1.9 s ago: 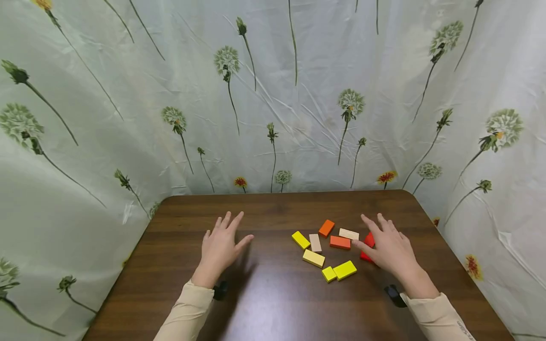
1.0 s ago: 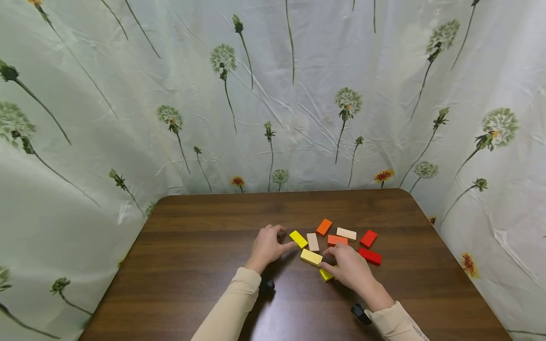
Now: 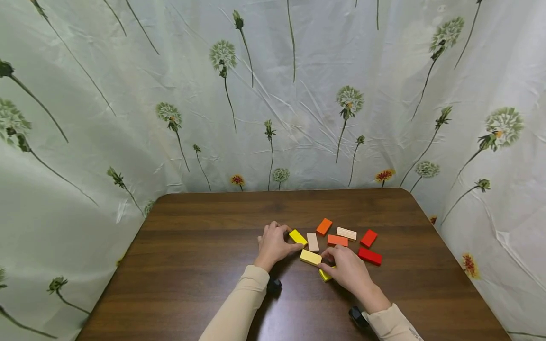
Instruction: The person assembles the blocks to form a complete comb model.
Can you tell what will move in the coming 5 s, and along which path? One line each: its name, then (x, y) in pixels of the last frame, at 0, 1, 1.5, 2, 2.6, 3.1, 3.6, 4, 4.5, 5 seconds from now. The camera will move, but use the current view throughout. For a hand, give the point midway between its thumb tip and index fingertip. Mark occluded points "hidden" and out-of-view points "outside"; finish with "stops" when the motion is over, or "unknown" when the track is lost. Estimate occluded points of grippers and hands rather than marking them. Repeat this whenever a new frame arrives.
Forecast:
bright yellow rectangular block: (298, 238) (284, 235) (286, 237) (286, 237) (278, 234) (254, 225) stops
pale yellow rectangular block: (311, 258) (305, 257) (304, 257) (304, 256) (303, 256) (304, 256) (302, 256) (303, 255) (300, 256) (289, 251)
left hand: (296, 241) (282, 237) (280, 239) (285, 240) (274, 236) (250, 227) stops
right hand: (319, 266) (313, 271) (307, 261) (305, 262) (303, 260) (302, 261) (302, 260) (301, 259) (300, 261) (289, 256)

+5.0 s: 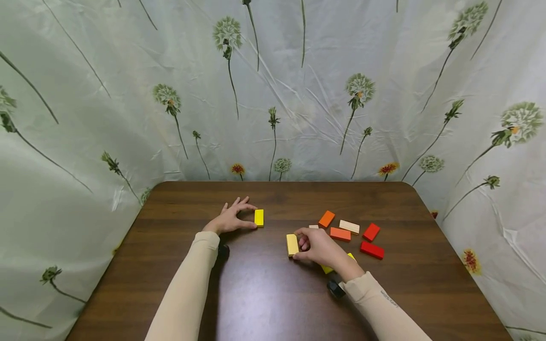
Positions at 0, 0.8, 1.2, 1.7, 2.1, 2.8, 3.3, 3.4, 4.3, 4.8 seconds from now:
pale yellow rectangular block: (293, 244) (268, 239) (263, 239) (260, 238) (260, 236) stops
right hand: (292, 249) (267, 243) (262, 243) (259, 243) (258, 241) (257, 238) (257, 237) (257, 237) (258, 237) (271, 236)

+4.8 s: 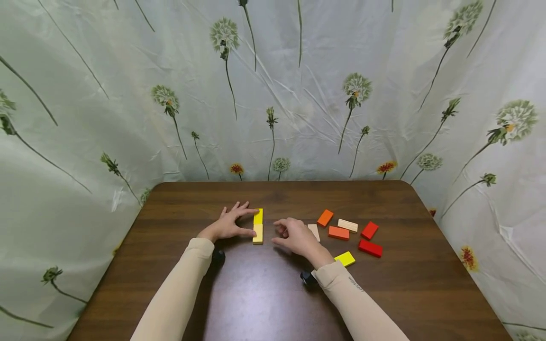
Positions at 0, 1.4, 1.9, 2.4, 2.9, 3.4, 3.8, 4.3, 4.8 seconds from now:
beige wooden block: (314, 231) (314, 231) (312, 234) (310, 237) (296, 240) (275, 245) (262, 250) stops
right hand: (270, 235) (315, 241) (314, 239) (311, 242) (298, 244) (277, 249) (263, 254) stops

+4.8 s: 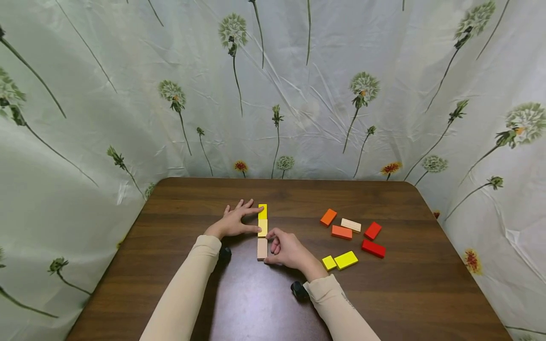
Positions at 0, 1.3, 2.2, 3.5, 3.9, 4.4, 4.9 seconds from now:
right hand: (263, 252) (261, 254) (262, 249) (262, 249) (264, 254) (288, 253) (324, 258)

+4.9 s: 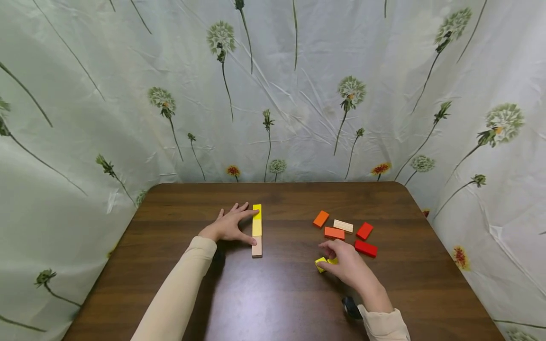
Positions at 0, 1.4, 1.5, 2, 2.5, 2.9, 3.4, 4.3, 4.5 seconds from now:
small yellow square block: (322, 264) (317, 265) (316, 266) (305, 269) (303, 269) (294, 265) (272, 264) (259, 260) (258, 260)
right hand: (317, 260) (315, 273) (314, 273) (303, 275) (305, 276) (295, 273) (273, 269) (259, 264) (258, 264)

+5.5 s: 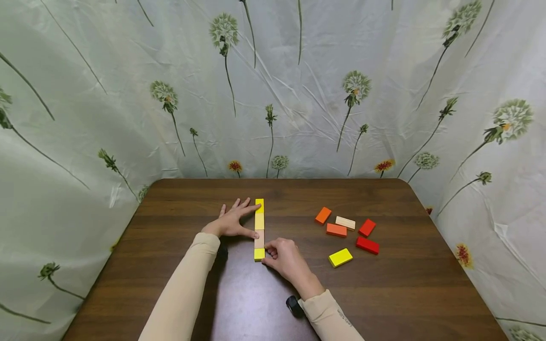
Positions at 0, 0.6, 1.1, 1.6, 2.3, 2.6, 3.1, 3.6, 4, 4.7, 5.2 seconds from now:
right hand: (260, 258) (261, 258) (261, 259) (261, 257) (267, 260) (283, 258) (316, 255) (340, 260) stops

